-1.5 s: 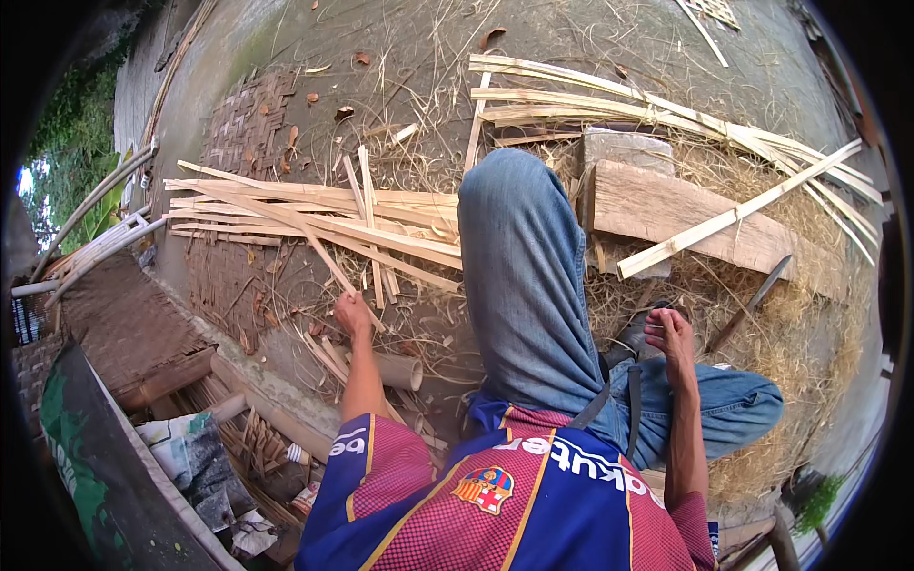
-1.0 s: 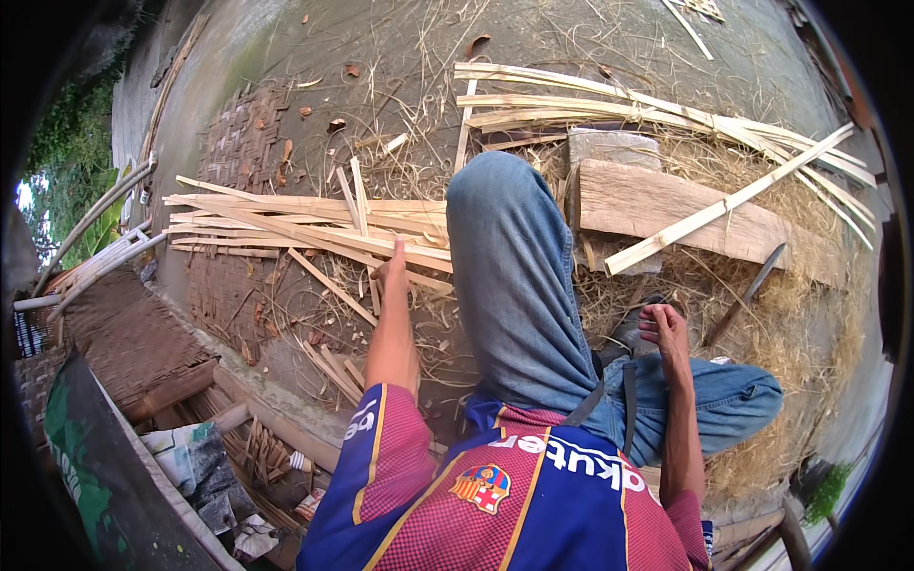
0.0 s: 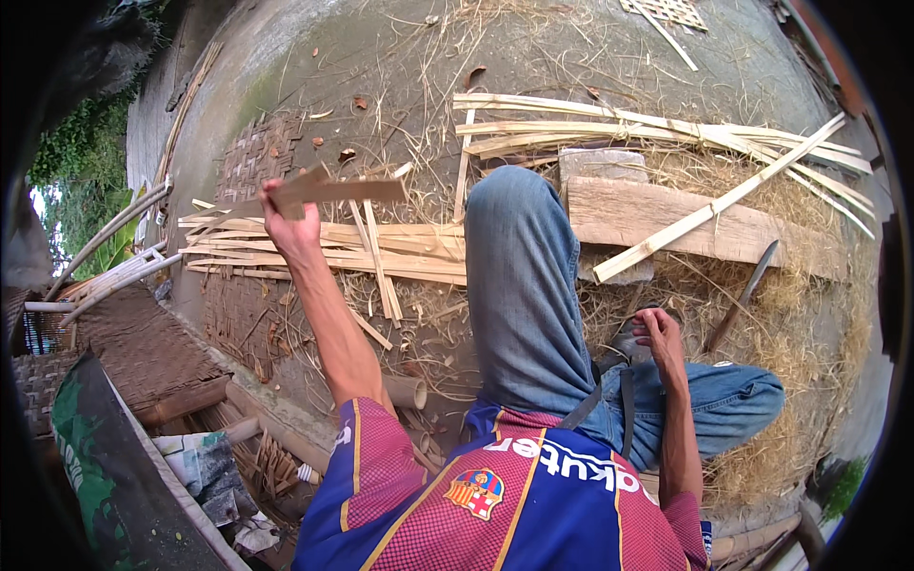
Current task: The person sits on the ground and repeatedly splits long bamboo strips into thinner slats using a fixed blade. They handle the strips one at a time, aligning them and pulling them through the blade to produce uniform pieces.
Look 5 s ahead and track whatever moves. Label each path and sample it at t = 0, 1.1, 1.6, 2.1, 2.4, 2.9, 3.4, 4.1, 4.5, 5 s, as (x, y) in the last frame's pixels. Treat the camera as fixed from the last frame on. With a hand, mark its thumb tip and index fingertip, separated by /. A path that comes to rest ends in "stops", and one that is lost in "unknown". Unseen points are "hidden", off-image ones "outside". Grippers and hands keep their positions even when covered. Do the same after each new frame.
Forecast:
bunch of long bamboo strips: (303, 193) (578, 142) (591, 187) (624, 175) (701, 167) (791, 264) (794, 238) (726, 233) (713, 249) (715, 251)
left hand: (269, 193)/(270, 184) (452, 254)/(520, 272) (310, 178)/(347, 142) (344, 143)/(354, 148) (427, 158)/(454, 156) (488, 444)/(533, 312) (461, 356)/(461, 279) (667, 254)/(659, 239) (612, 309)/(609, 267) (627, 293)/(624, 265)
right hand: (648, 311)/(638, 316) (850, 159)/(818, 129) unknown

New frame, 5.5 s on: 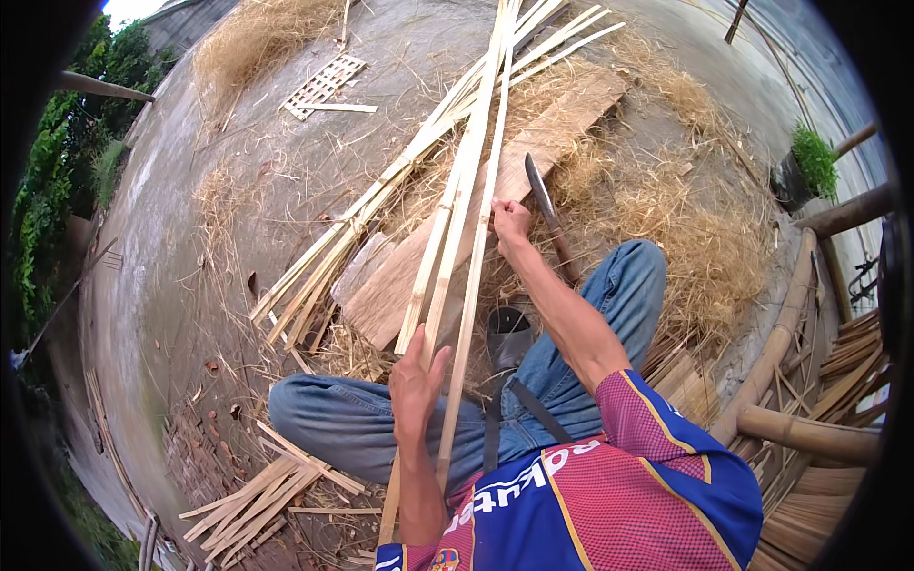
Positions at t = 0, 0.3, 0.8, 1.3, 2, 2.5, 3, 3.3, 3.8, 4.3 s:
bunch of long bamboo strips: (460, 236) (464, 234) (467, 236) (469, 213) (469, 211) (464, 210) (446, 240) (440, 250) stops
left hand: (446, 349)/(420, 331) (438, 345)/(421, 330) (434, 341)/(426, 345) (436, 294)/(425, 290) (423, 319)/(400, 306) (419, 340)/(423, 345) (412, 336)/(427, 332) (418, 335)/(433, 331) (426, 336)/(435, 332) (435, 345)/(437, 332)
right hand: (492, 199)/(491, 206) (488, 242)/(489, 251) (470, 257)/(459, 259) (474, 251)/(468, 253) (480, 257)/(472, 259) (459, 259)/(464, 264) (444, 245)/(449, 242) (448, 241)/(442, 243) (442, 251)/(445, 253) (442, 252)/(444, 254)

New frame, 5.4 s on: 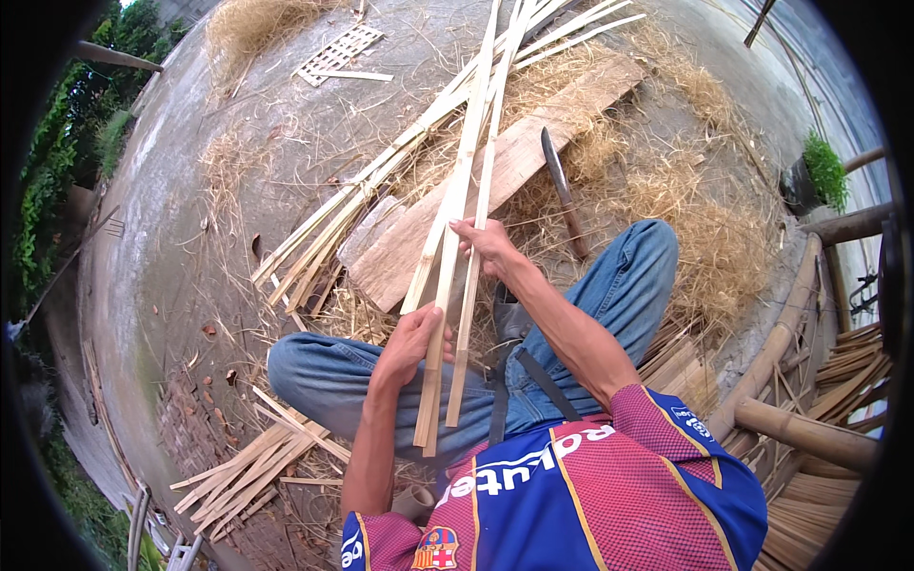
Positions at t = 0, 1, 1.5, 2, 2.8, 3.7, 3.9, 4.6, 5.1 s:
bunch of long bamboo strips: (468, 186) (469, 182) (462, 178) (460, 180) (473, 193) (469, 205) (468, 207) stops
left hand: (440, 308)/(449, 322) (436, 301)/(449, 310) (436, 300)/(448, 306) (446, 300)/(451, 314) (447, 299)/(467, 316) (466, 249)/(481, 266) stops
right hand: (449, 224)/(455, 229) (483, 190)/(470, 196) (456, 219)/(446, 225) (449, 222)/(459, 232) (465, 203)/(464, 206) (457, 400)/(445, 349) (464, 403)/(449, 365) (462, 403)/(452, 376) (462, 391)/(462, 382)

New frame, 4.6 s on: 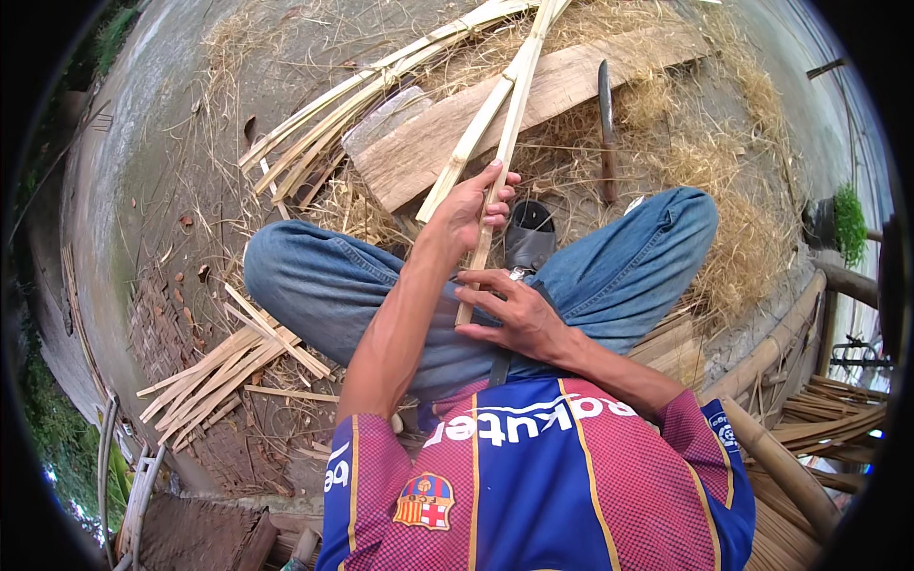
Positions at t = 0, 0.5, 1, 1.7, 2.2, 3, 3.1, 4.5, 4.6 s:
bunch of long bamboo strips: (516, 114) (514, 117) (511, 119) (511, 121) (520, 111) (498, 87) (501, 93) (515, 73) (513, 74)
left hand: (498, 162)/(514, 181) (503, 164)/(511, 185) (501, 164)/(511, 183) (500, 164)/(514, 185) (491, 176)/(494, 211) (448, 152)/(440, 179) (453, 156)/(445, 182) stops
right hand: (467, 331)/(462, 297) (470, 317)/(472, 307) (480, 320)/(479, 310) (496, 243)/(489, 239) (582, 123)/(562, 134) (473, 231)/(476, 226) (473, 232)/(476, 227) (687, 109)/(670, 100) (664, 114)/(647, 106)

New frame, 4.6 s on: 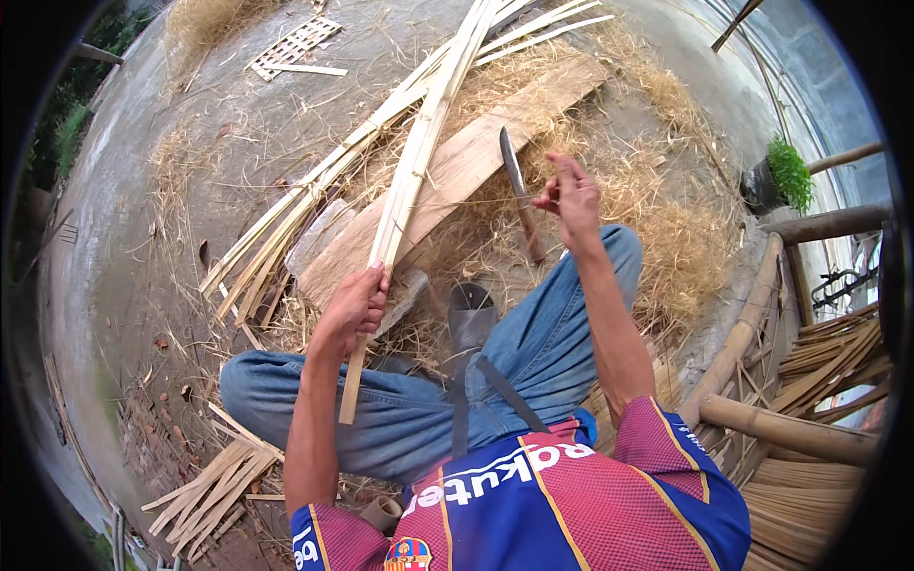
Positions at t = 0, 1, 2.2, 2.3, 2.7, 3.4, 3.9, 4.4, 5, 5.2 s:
thin bamboo sliver: (560, 186) (482, 240) (464, 249) (468, 247) (490, 187) hidden hidden hidden hidden hidden
thin bamboo tying fibre: hidden hidden hidden hidden hidden hidden hidden (311, 227) (520, 82) (539, 144)
left hand: (379, 263)/(381, 289) (384, 254)/(387, 282) (383, 262)/(385, 290) (385, 265)/(387, 293) (395, 265)/(397, 293) (418, 270)/(423, 299) (432, 274)/(439, 302) (435, 269)/(445, 298) (428, 271)/(436, 297) (432, 278)/(437, 303)
right hand: (561, 162)/(545, 158) (484, 202)/(466, 202) (462, 249)/(448, 248) (479, 231)/(466, 231) (499, 180)/(500, 187) (619, 152)/(621, 156) (346, 205)/(341, 204) (325, 228)/(329, 231) (517, 73)/(517, 76) (536, 135)/(533, 141)

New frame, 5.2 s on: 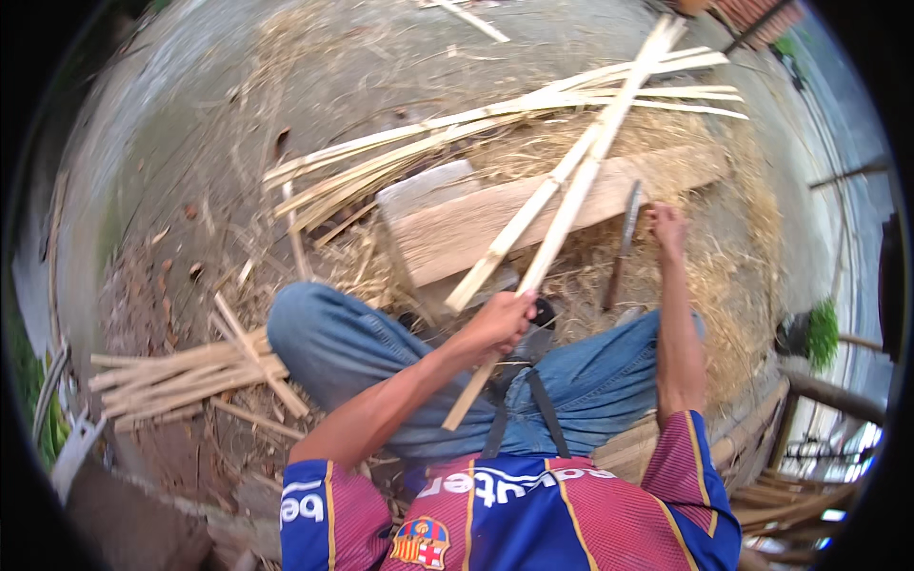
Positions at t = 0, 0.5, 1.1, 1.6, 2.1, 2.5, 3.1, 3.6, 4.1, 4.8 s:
bunch of long bamboo strips: (574, 200) (580, 190) (555, 188) (555, 188) (551, 199) (549, 203) (551, 200) stops
thin bamboo tying fibre: (654, 211) (618, 235) (551, 295) (559, 338) (531, 283) (544, 300) (510, 244) (491, 247) (507, 270) (509, 268)
left hand: (534, 292)/(529, 317) (523, 285)/(522, 310) (505, 251)/(501, 237) (501, 261)/(504, 273) (503, 245)/(509, 260) (510, 267)/(513, 262) (523, 274)/(512, 251) (518, 257)/(529, 266) (511, 253)/(522, 268) (515, 257)/(524, 272)
right hand: (656, 203)/(651, 206) (620, 229)/(612, 228) (572, 326)/(560, 332) (627, 296)/(626, 278) (562, 295)/(542, 282) (602, 275)/(581, 278) (522, 226)/(506, 225) (523, 284)/(509, 283) (557, 314)/(535, 312) (536, 300)/(521, 293)

